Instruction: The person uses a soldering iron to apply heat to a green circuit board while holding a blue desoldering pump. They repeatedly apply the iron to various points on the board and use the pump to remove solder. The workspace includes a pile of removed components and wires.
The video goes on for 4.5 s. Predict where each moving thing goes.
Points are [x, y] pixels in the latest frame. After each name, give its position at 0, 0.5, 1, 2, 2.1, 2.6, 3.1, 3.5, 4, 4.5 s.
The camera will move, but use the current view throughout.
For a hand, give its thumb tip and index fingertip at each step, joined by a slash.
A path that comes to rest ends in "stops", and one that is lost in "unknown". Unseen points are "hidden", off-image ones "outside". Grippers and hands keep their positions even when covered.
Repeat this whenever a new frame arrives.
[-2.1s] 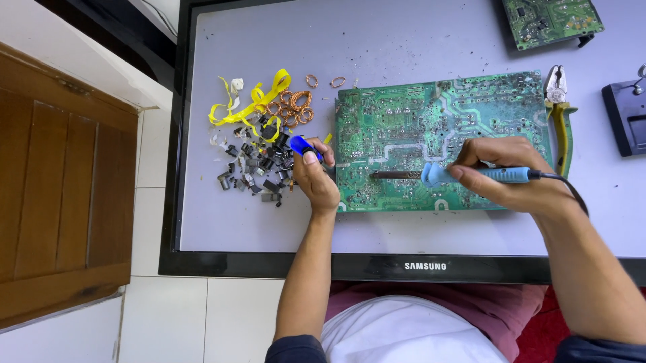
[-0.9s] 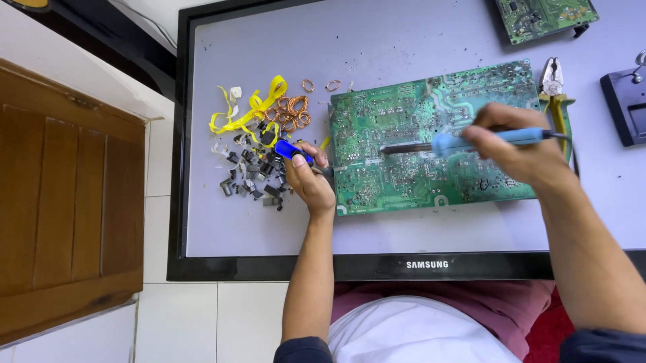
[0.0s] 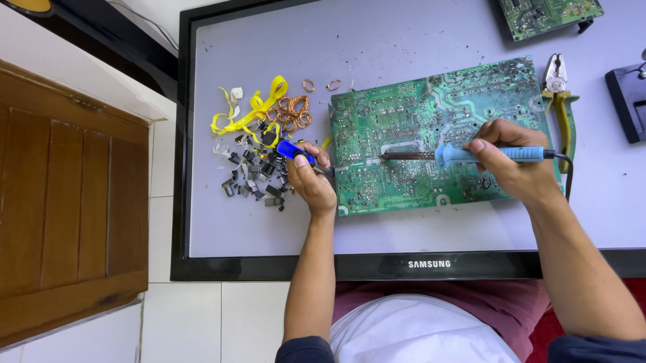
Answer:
light blue soldering iron: [462, 154] [457, 166] [437, 199] [458, 173] stops
right hand: [471, 142]/[481, 158] [459, 163]/[477, 172] [436, 203]/[457, 221] [464, 164]/[478, 181] stops

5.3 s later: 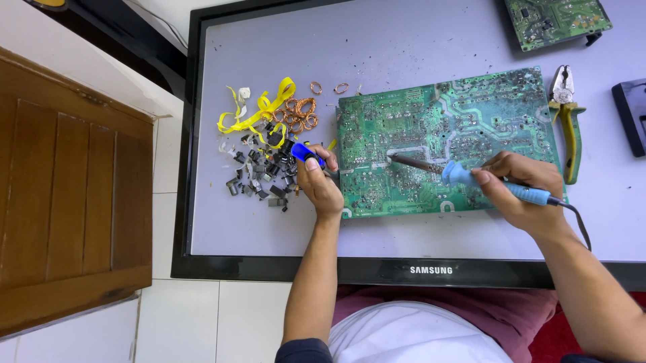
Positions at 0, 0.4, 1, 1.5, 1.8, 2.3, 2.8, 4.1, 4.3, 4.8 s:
light blue soldering iron: [468, 177] [463, 182] [463, 164] [446, 174] [465, 153] [479, 163] [484, 159] [477, 159] [472, 153] [458, 156]
blue desoldering pump: [311, 157] [309, 157] [310, 159] [285, 162] [327, 134] [351, 135] [361, 135] [308, 150] [314, 149] [318, 139]
left hand: [312, 160]/[328, 157] [310, 160]/[326, 157] [310, 161]/[327, 158] [275, 160]/[293, 153] [320, 132]/[336, 119] [348, 130]/[360, 125] [386, 141]/[381, 135] [297, 147]/[322, 159] [309, 145]/[331, 156] [323, 143]/[336, 140]
right hand: [477, 174]/[488, 186] [469, 181]/[481, 190] [475, 144]/[484, 170] [436, 178]/[455, 184] [471, 135]/[482, 157] [481, 148]/[493, 168] [490, 143]/[500, 162] [486, 140]/[495, 160] [484, 136]/[490, 153] [465, 145]/[470, 154]

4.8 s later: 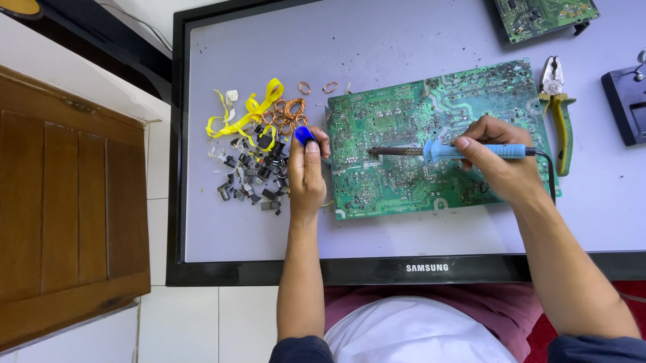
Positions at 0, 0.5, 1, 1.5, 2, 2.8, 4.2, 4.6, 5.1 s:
light blue soldering iron: [450, 151] [447, 161] [443, 173] [455, 162] [470, 155] [475, 164] [474, 176] [472, 176] [483, 173]
blue desoldering pump: [308, 140] [304, 145] [299, 143] [292, 144] [300, 151] [310, 155] stops
left hand: [313, 145]/[327, 141] [302, 144]/[316, 140] [295, 145]/[309, 135] [290, 146]/[305, 137] [303, 153]/[315, 146] [313, 158]/[324, 149] stops
right hand: [457, 140]/[463, 149] [451, 170]/[453, 168] [447, 185]/[450, 183] [462, 163]/[466, 162] [480, 148]/[482, 151] [487, 157]/[496, 164] [483, 172]/[494, 181] [481, 175]/[487, 179] [491, 172]/[500, 178]

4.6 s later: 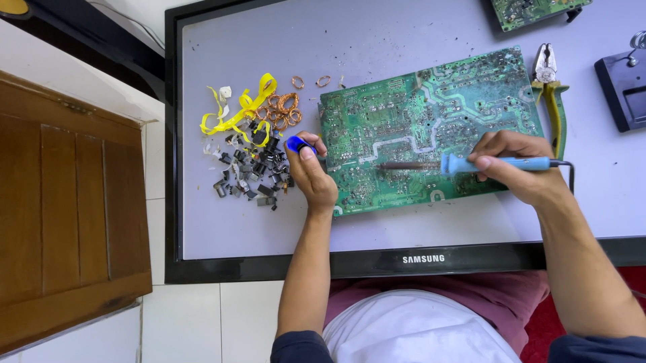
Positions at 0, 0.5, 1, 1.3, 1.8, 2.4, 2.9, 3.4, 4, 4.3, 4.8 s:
right hand: [475, 163]/[480, 167] [484, 160]/[493, 166] [476, 161]/[487, 171] [476, 164]/[483, 167] [468, 163]/[468, 163] [470, 162]/[471, 163] [467, 165]/[468, 165] [477, 160]/[485, 167] [473, 159]/[478, 164] [471, 156]/[484, 163] [481, 143]/[488, 150]

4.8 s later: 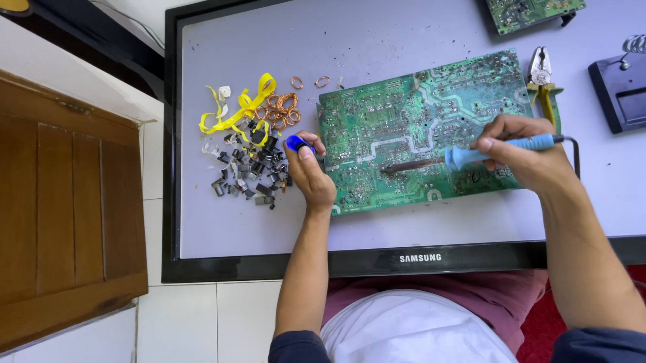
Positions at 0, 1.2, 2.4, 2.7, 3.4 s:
light blue soldering iron: [469, 155] [447, 91] [450, 133] [458, 132] [459, 134]
right hand: [477, 143]/[484, 150] [456, 65]/[475, 55] [463, 124]/[485, 111] [475, 123]/[498, 107] [480, 123]/[504, 110]

